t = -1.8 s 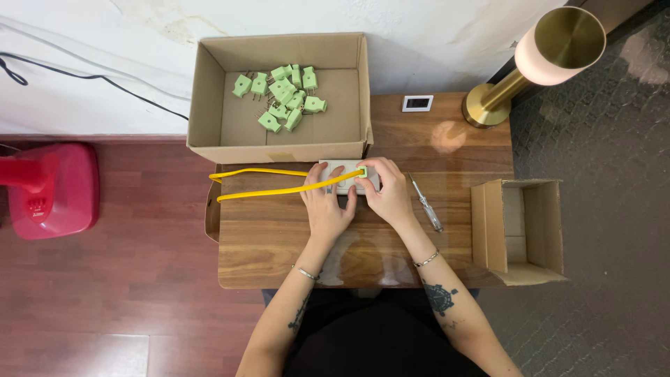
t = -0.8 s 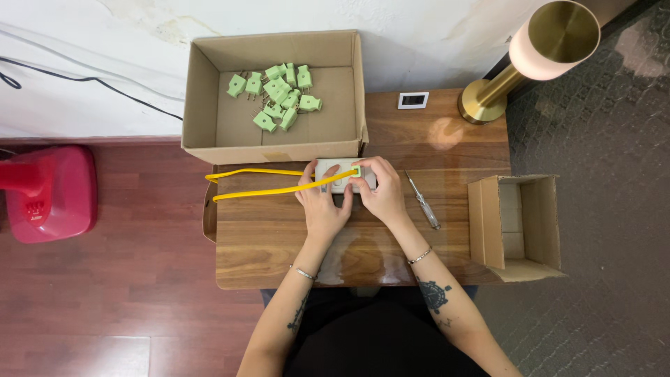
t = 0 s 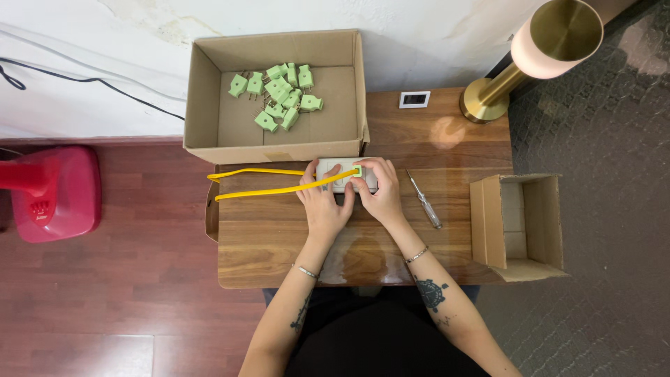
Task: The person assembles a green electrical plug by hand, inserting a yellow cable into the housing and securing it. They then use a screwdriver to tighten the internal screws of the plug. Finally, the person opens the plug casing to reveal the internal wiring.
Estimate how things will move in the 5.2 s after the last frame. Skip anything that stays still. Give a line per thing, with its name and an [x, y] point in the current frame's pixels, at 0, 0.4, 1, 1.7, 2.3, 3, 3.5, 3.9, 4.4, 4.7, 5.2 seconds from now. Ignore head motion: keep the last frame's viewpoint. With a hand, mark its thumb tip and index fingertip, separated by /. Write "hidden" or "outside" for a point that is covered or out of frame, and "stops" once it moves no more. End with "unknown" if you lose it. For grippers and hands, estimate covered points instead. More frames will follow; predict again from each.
left hand: [347, 184]/[336, 165] [346, 184]/[334, 165] [330, 179]/[317, 161] [333, 174]/[317, 162] [331, 174]/[324, 164] [349, 181]/[335, 163] stops

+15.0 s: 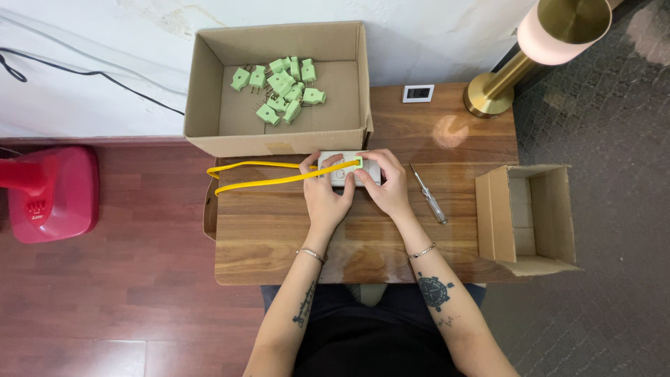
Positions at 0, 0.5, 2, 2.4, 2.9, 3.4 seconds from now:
right hand: [352, 168]/[355, 154] [352, 168]/[356, 154] [431, 270]/[421, 265] [489, 281]/[490, 267] [498, 224]/[496, 216] [486, 216]/[484, 211]

